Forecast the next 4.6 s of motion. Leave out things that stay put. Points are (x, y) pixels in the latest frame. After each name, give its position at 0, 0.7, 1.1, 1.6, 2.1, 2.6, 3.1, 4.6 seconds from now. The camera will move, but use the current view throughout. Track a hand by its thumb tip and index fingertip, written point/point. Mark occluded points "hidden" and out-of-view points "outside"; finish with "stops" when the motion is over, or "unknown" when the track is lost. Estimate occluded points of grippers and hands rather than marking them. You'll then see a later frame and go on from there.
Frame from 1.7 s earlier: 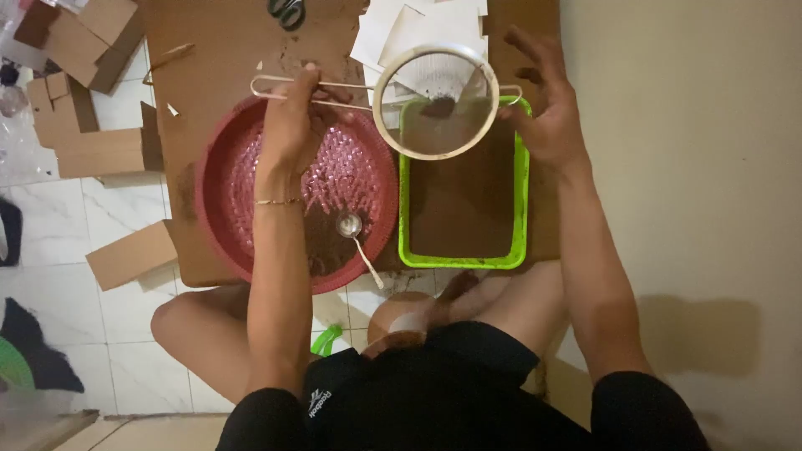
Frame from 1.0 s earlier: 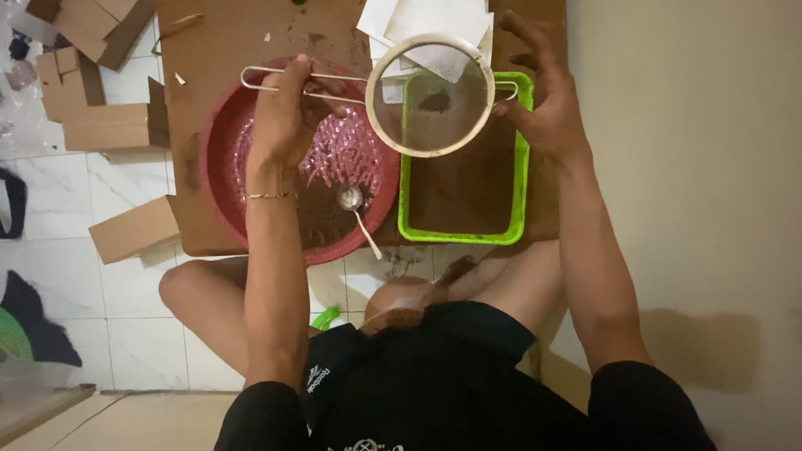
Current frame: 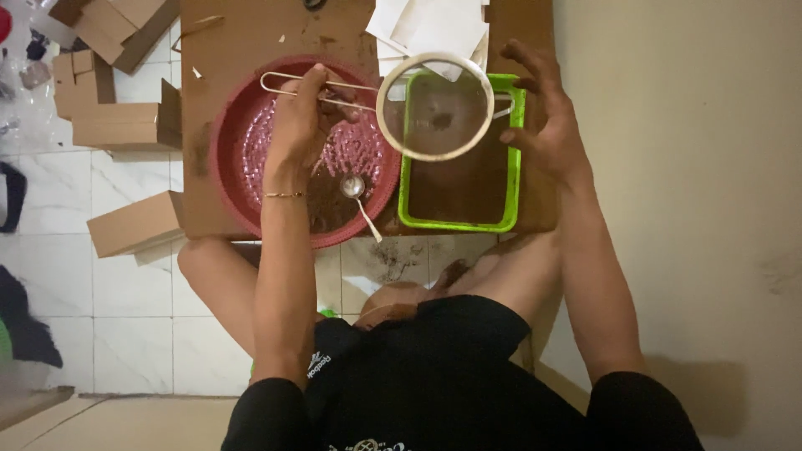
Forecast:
metal mesh strainer with wire handle: (420, 105) (421, 112) (421, 113) (371, 136) (253, 151) (232, 145) (238, 151) (209, 129)
metal spoon: (360, 204) (360, 204) (360, 204) (360, 204) (360, 204) (352, 196) (334, 204) (317, 159)
left hand: (322, 68)/(341, 85) (326, 75)/(343, 95) (327, 78)/(347, 98) (283, 120)/(309, 132) (168, 177)/(195, 177) (155, 163)/(191, 167) (172, 161)/(199, 166) (141, 174)/(163, 170)
right hand: (492, 143)/(509, 46) (484, 136)/(505, 53) (533, 109)/(519, 62) (451, 203)/(451, 184) (374, 226)/(384, 245) (385, 221)/(394, 224) (373, 229)/(370, 241) (353, 169)/(353, 163)

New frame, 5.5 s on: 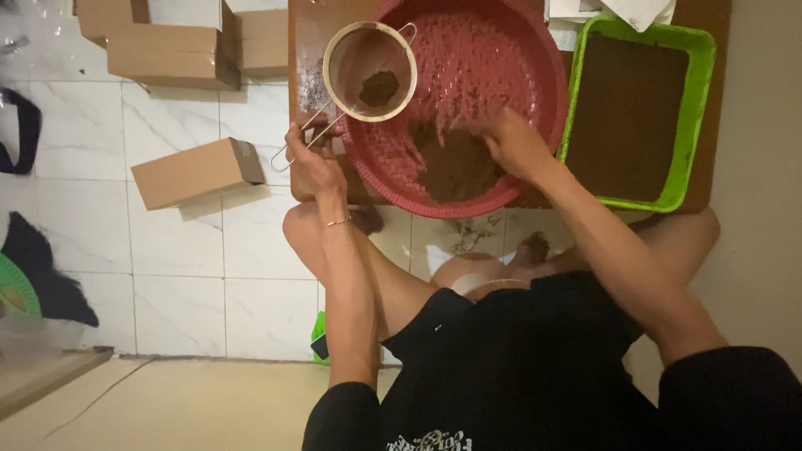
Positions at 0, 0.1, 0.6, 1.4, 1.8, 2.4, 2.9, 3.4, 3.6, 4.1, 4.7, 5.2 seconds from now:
metal mesh strainer with wire handle: (360, 81) (361, 82) (364, 84) (401, 96) (433, 117) (423, 98) (422, 98) (425, 96) (423, 95) (421, 99) (401, 95) (386, 92)
metal spoon: (466, 127) (462, 154) (467, 145) (523, 144) (496, 119) (530, 142) (550, 155) (513, 165) (549, 150) (500, 179) (499, 158) (502, 136)
left hand: (291, 123)/(314, 119) (290, 123)/(313, 121) (294, 123)/(314, 122) (325, 115)/(348, 119) (350, 116)/(375, 126) (339, 114)/(367, 122) (340, 116)/(368, 122) (344, 111)/(372, 118) (342, 112)/(369, 119) (342, 116)/(370, 120) (322, 120)/(345, 121) (311, 126)/(331, 129)
right hand: (478, 138)/(470, 132) (493, 155)/(483, 152) (498, 156)/(485, 147) (551, 173)/(541, 163) (522, 157)/(515, 134) (545, 204)/(543, 196) (567, 182)/(566, 173) (536, 191)/(528, 176) (569, 177)/(566, 165) (516, 198)/(512, 193) (526, 184)/(516, 168) (518, 160)/(513, 151)

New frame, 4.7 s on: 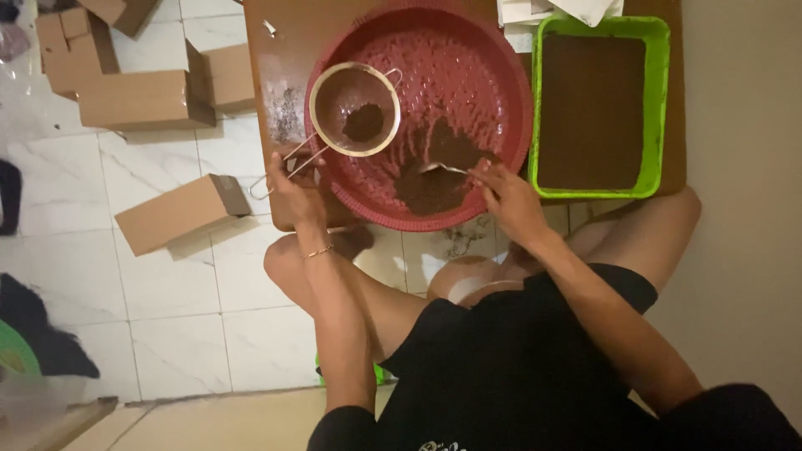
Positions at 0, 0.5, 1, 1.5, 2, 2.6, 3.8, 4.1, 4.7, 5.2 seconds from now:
metal mesh strainer with wire handle: (346, 119) (330, 119) (330, 113) (338, 114) (347, 115) (359, 116) (364, 119) (370, 119) (371, 132) (368, 127)
metal spoon: (447, 168) (445, 147) (422, 129) (438, 116) (459, 106) (475, 153) (499, 172) (469, 199) (455, 193) (455, 193)
left hand: (271, 154)/(294, 152) (259, 162)/(280, 161) (254, 160)/(278, 159) (256, 157)/(282, 155) (264, 155)/(289, 153) (275, 147)/(302, 152) (281, 143)/(307, 149) (287, 142)/(313, 145) (294, 153)/(311, 158) (303, 166)/(315, 166)
right hand: (483, 188)/(471, 173) (470, 166)/(466, 158) (435, 140)/(420, 129) (459, 133)/(447, 122) (487, 128)/(475, 118) (504, 172)/(495, 165) (523, 202)/(517, 184) (499, 218)/(492, 205) (500, 235)/(511, 194) (548, 199)/(557, 174)

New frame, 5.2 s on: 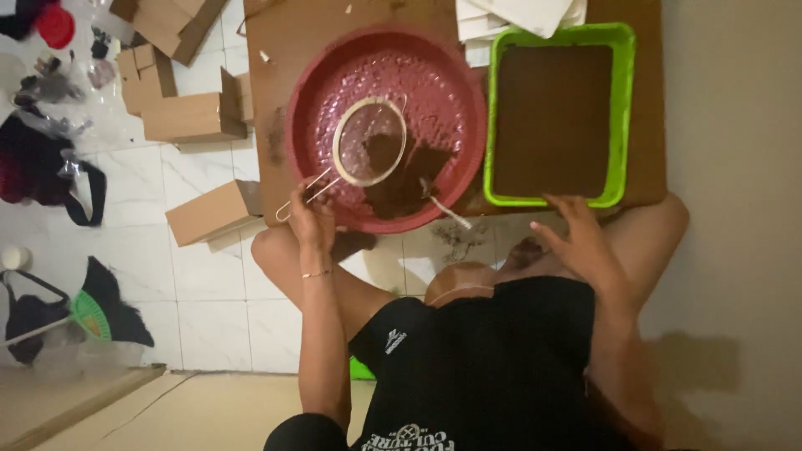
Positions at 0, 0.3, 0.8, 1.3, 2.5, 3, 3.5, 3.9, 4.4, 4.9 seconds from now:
metal mesh strainer with wire handle: (361, 149) (380, 142) (490, 130) (585, 101) (619, 107) (614, 108) (612, 115) (605, 120) (600, 112) (602, 125)
left hand: (299, 187)/(310, 186) (319, 175)/(332, 177) (443, 158)/(433, 142) (481, 105)/(501, 110) (519, 96)/(539, 110) (511, 97)/(534, 106) (507, 105)/(529, 115) (504, 110)/(524, 121) (499, 104)/(523, 117) (501, 102)/(516, 113)
right hand: (532, 223)/(545, 196) (556, 209)/(563, 188) (603, 184)/(650, 140) (701, 109)/(731, 57) (698, 97)/(735, 46) (726, 115)/(749, 52) (710, 97)/(744, 47) (685, 116)/(725, 57) (680, 117)/(718, 70) (677, 125)/(714, 78)

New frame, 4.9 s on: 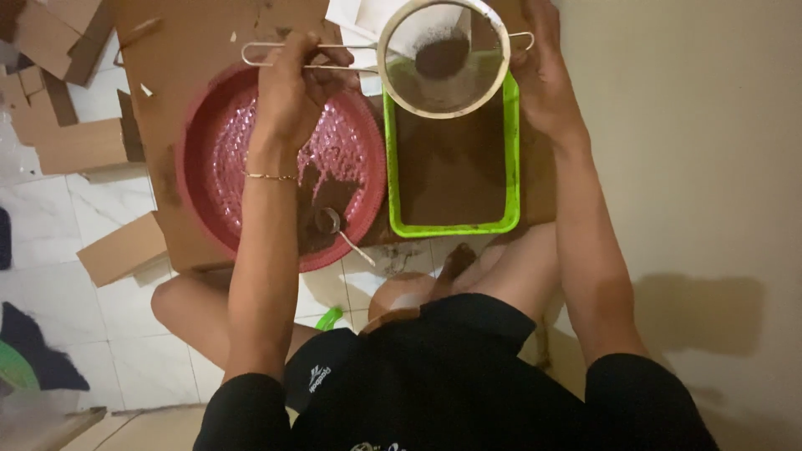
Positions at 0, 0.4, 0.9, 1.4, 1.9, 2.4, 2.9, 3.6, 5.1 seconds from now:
metal mesh strainer with wire handle: (426, 56) (425, 57) (426, 67) (423, 63) (422, 62) (421, 61) (413, 63) (404, 75) (347, 185)
left hand: (308, 34)/(327, 46) (309, 36)/(335, 46) (311, 43)/(334, 52) (316, 48)/(337, 51) (315, 43)/(340, 48) (309, 36)/(344, 43) (308, 49)/(330, 57) (304, 62)/(325, 67) (273, 196)/(288, 204)
right hand: (502, 52)/outside (515, 66)/(526, 9) (513, 71)/(523, 22) (516, 73)/(523, 26) (518, 78)/(517, 33) unknown

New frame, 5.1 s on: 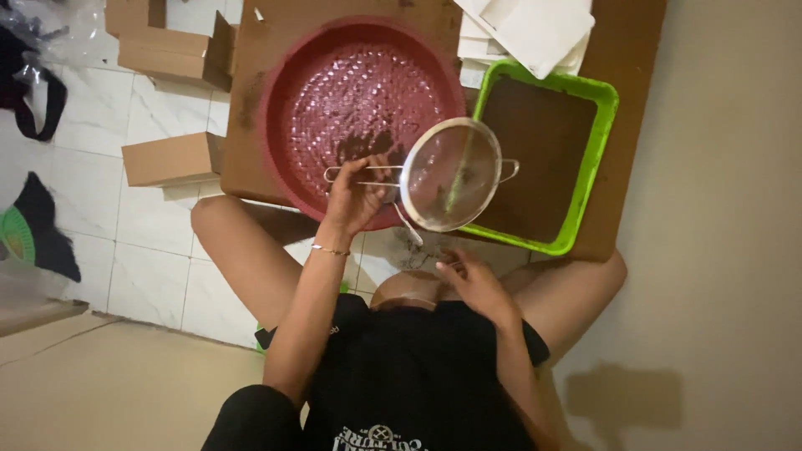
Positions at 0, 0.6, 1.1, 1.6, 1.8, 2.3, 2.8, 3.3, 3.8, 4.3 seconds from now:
metal mesh strainer with wire handle: (437, 174) (319, 166) (311, 151) (304, 142) (293, 134) (290, 132) (305, 145) (302, 135) (300, 124) (316, 140)
metal spoon: (403, 218) (387, 206) (392, 211) (385, 184) (397, 170) (419, 187) (371, 160) (395, 128) (384, 180) (350, 152)
left hand: (359, 156)/(370, 170) (239, 161)/(251, 173) (238, 152)/(250, 155) (225, 146)/(246, 153) (217, 145)/(237, 153) (215, 143)/(235, 152) (237, 142)/(259, 152) (227, 142)/(248, 150) (219, 138)/(238, 144) (241, 139)/(258, 148)
right hand: (431, 263)/(443, 252) (402, 225)/(433, 200) (398, 224)/(418, 214) (415, 198)/(406, 184) (427, 190)/(421, 177) (454, 195)/(442, 189) (415, 196)/(404, 179) (427, 166)/(421, 145) (417, 184)/(406, 189) (387, 188)/(380, 166)

